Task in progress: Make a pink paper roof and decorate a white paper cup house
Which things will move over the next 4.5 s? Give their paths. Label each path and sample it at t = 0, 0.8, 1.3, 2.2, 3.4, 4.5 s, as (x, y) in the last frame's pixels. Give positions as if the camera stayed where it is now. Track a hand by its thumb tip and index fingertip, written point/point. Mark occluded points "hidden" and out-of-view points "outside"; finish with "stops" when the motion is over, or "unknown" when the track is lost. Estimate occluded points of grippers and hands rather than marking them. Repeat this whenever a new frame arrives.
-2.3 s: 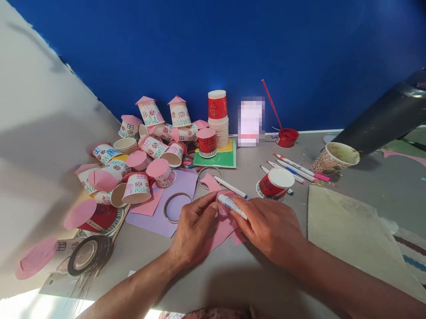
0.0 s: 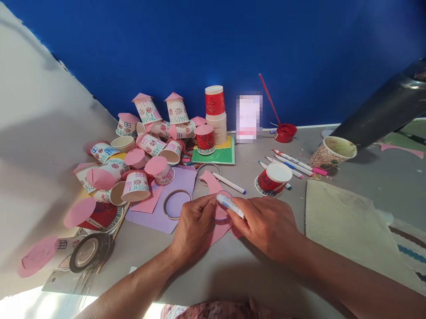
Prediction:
white glue tube: (230, 206) (231, 203) (229, 207) (234, 203) (307, 146) (306, 161)
pink paper cone roof: (222, 208) (223, 204) (221, 208) (220, 208) (222, 195) hidden
red and white paper cup with blue drawings: (273, 179) (273, 179) (273, 179) (273, 179) (273, 179) (265, 192)
left hand: (217, 199)/(224, 211) (213, 195)/(218, 191) (215, 199)/(219, 206) (212, 196)/(214, 213) (232, 185)/(228, 175) (272, 207)/(279, 179)
right hand: (231, 206)/(231, 202) (232, 206)/(230, 199) (231, 210)/(227, 200) (236, 202)/(234, 202) (299, 145)/(294, 147) (308, 150)/(308, 165)

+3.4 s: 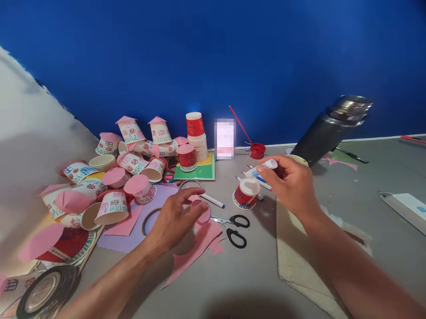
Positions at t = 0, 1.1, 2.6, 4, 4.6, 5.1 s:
white glue tube: (266, 167) (267, 180) (253, 205) (245, 212) (253, 201) (253, 196)
red and white paper cup with blue drawings: (246, 193) (238, 207) (220, 218) (221, 218) (230, 231) (214, 215)
left hand: (209, 202)/(207, 193) (244, 220)/(248, 195) (236, 222)/(234, 212) (237, 230)/(230, 221) (236, 251)/(238, 223) (234, 220)/(225, 208)
right hand: (260, 166)/(258, 167) (263, 171)/(267, 182) (249, 203)/(245, 201) (241, 214)/(240, 209) (247, 194)/(250, 201) (250, 188)/(251, 196)

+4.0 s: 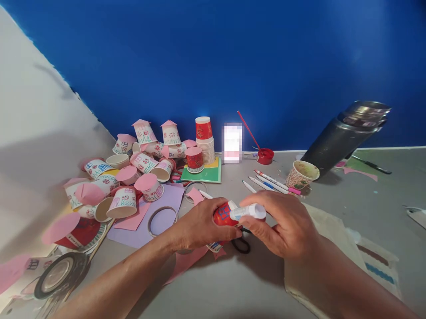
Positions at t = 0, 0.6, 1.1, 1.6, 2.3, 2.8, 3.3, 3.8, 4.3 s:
white glue tube: (248, 212) (258, 203) (257, 197) (248, 217) (235, 202) (238, 210) stops
pink paper cone roof: hidden hidden hidden hidden (202, 216) (196, 214) (196, 215) (156, 225) (165, 226)
red and white paper cup with blue drawings: (224, 219) (233, 233) (218, 214) (221, 237) (167, 209) (173, 214) (178, 216) (185, 234) (182, 238)
left hand: (240, 232)/(233, 223) (238, 254)/(241, 226) (237, 221)/(229, 209) (244, 236)/(236, 232) (174, 204)/(176, 192) (185, 216)/(179, 199) (190, 222)/(181, 203) (187, 236)/(183, 200) (173, 211)/(175, 210)
right hand: (244, 214)/(244, 210) (251, 195)/(254, 203) (255, 190)/(256, 198) (246, 217)/(244, 212) (238, 201)/(239, 200) (212, 221)/(213, 222) (212, 214)/(215, 217) (188, 218)/(205, 220) (188, 213)/(206, 219)

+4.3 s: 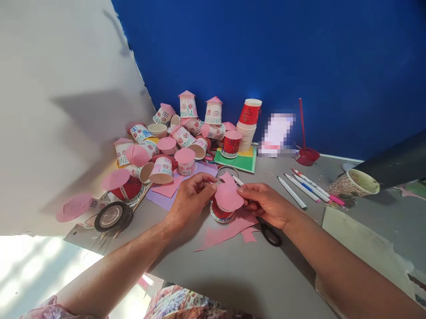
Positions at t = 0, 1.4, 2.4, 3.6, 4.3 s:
pink paper cone roof: (228, 196) (229, 195) (229, 194) (216, 179) (232, 171)
red and white paper cup with blue drawings: (222, 212) (222, 212) (225, 213) (226, 201) (231, 199)
left hand: (218, 185)/(217, 185) (219, 191)/(217, 189) (223, 201)/(226, 188) (223, 198)/(210, 169) (224, 188)/(226, 166)
right hand: (236, 190)/(246, 200) (234, 191)/(231, 189) (232, 203)/(230, 188) (248, 191)/(239, 181) (255, 203)/(253, 213)

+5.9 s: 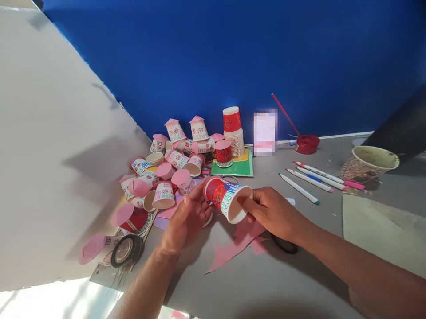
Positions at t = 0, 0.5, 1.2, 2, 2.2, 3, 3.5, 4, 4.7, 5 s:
pink paper cone roof: (206, 186) (205, 188) (203, 193) (200, 200) (201, 200) (202, 199) (202, 198) (202, 197) (203, 192) (206, 204)
red and white paper cup with blue drawings: (228, 198) (229, 192) (225, 203) (220, 220) (220, 220) (221, 219) (222, 217) (222, 216) (225, 211) (223, 211)
left hand: (189, 192)/(210, 179) (185, 187)/(209, 181) (191, 189)/(210, 183) (207, 217)/(214, 192) (207, 216)/(214, 192) (209, 214)/(216, 192) (209, 212)/(213, 187) (210, 212)/(212, 184) (206, 213)/(206, 180) (218, 218)/(197, 180)
right hand: (239, 199)/(253, 220) (235, 203)/(245, 212) (237, 204)/(248, 222) (249, 222)/(246, 229) (250, 221)/(247, 228) (249, 220)/(247, 227) (249, 213)/(248, 224) (247, 213)/(247, 224) (247, 205)/(243, 214) (248, 201)/(236, 195)

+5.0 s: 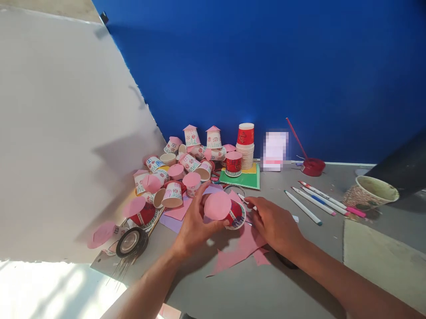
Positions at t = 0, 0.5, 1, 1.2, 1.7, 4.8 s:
pink paper cone roof: (218, 206) (231, 217) (230, 217) (230, 218) (231, 218) (160, 127)
red and white paper cup with blue drawings: (233, 214) (231, 234) (231, 235) (231, 234) (231, 235) (166, 138)
left hand: (229, 220)/(211, 182) (224, 215)/(224, 195) (227, 216)/(229, 201) (228, 217)/(231, 204) (227, 216)/(228, 201) (159, 141)/(154, 135)
right hand: (255, 210)/(244, 202) (245, 210)/(238, 202) (239, 218)/(233, 204) stops

